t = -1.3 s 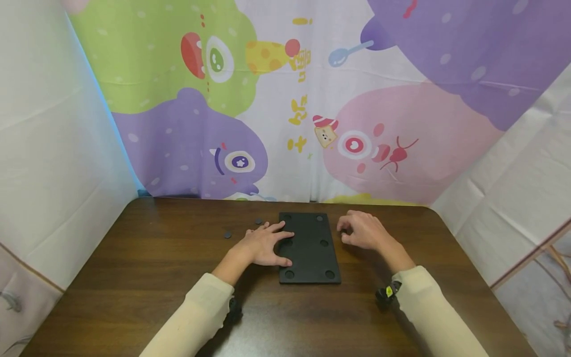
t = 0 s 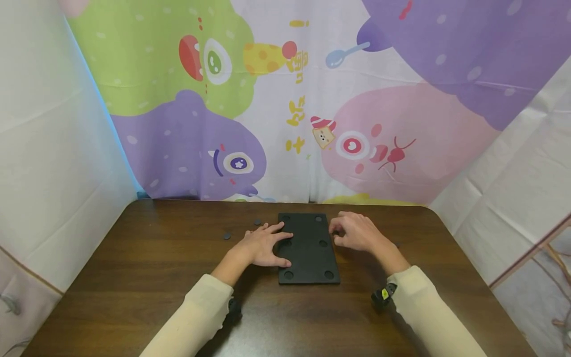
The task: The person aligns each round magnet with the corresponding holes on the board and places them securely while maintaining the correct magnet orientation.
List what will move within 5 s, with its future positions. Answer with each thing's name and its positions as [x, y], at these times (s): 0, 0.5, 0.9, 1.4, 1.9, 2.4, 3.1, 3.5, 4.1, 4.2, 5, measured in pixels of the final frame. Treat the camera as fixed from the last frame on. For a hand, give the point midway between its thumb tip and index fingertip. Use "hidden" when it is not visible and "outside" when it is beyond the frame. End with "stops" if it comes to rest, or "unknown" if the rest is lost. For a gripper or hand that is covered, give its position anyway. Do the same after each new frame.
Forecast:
round dark gray magnet: [333, 235] [329, 236] [327, 236] [325, 238] [323, 241] stops
right hand: [329, 234] [325, 235] [323, 235] [320, 237] [318, 241] stops

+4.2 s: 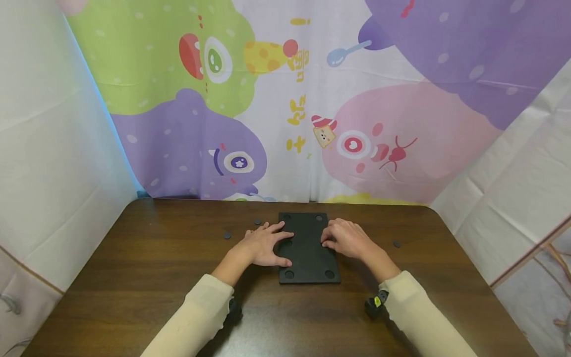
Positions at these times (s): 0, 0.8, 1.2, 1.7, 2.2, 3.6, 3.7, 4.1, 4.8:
right hand: [319, 242] [319, 242] [319, 242] [319, 238] [317, 235] [325, 234] [326, 234] [330, 234] [335, 234]

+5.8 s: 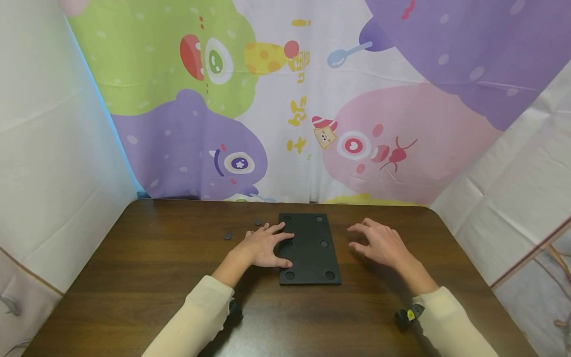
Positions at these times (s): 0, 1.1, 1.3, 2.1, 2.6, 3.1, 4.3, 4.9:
right hand: [343, 235] [354, 241] [357, 240] [366, 237] [372, 234] [378, 230] stops

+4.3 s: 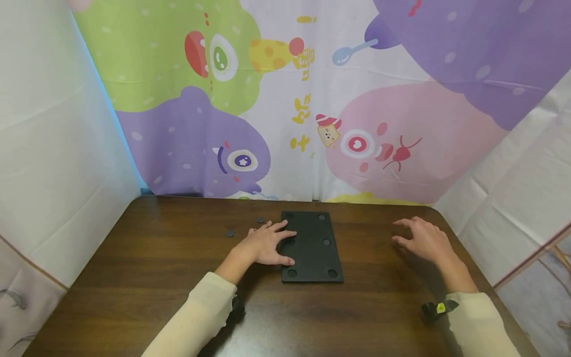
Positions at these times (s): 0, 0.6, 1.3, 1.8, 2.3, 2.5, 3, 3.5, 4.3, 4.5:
right hand: [385, 229] [385, 231] [387, 238] [387, 240] stops

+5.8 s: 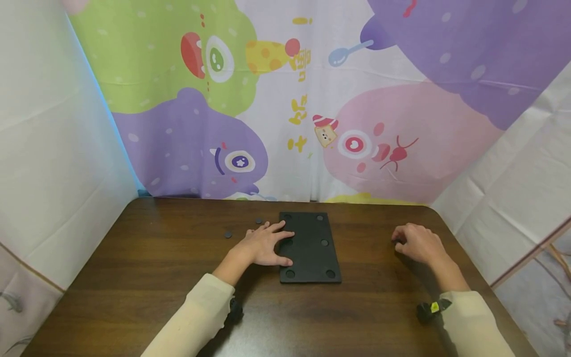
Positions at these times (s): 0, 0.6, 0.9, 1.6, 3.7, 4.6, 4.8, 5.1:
round dark gray magnet: [395, 243] [391, 244] [388, 244] [383, 245] [369, 249] [361, 251] stops
right hand: [387, 241] [383, 243] [380, 244] [375, 244] [361, 248] [354, 250] stops

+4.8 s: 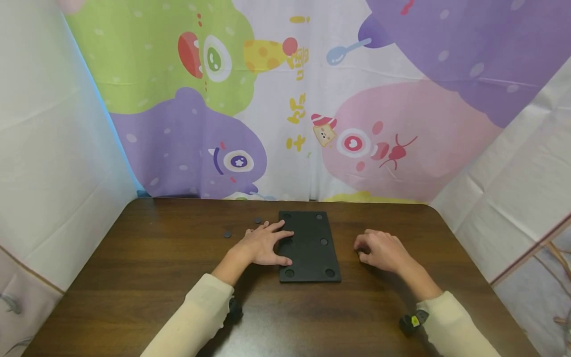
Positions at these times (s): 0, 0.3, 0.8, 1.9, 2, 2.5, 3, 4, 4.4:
round dark gray magnet: [358, 251] [356, 251] [351, 251] [343, 252] [342, 252] [339, 253] [335, 253] [331, 262] [328, 266]
right hand: [352, 249] [350, 249] [346, 249] [339, 250] [338, 251] [334, 251] [330, 252] [327, 261] [325, 264]

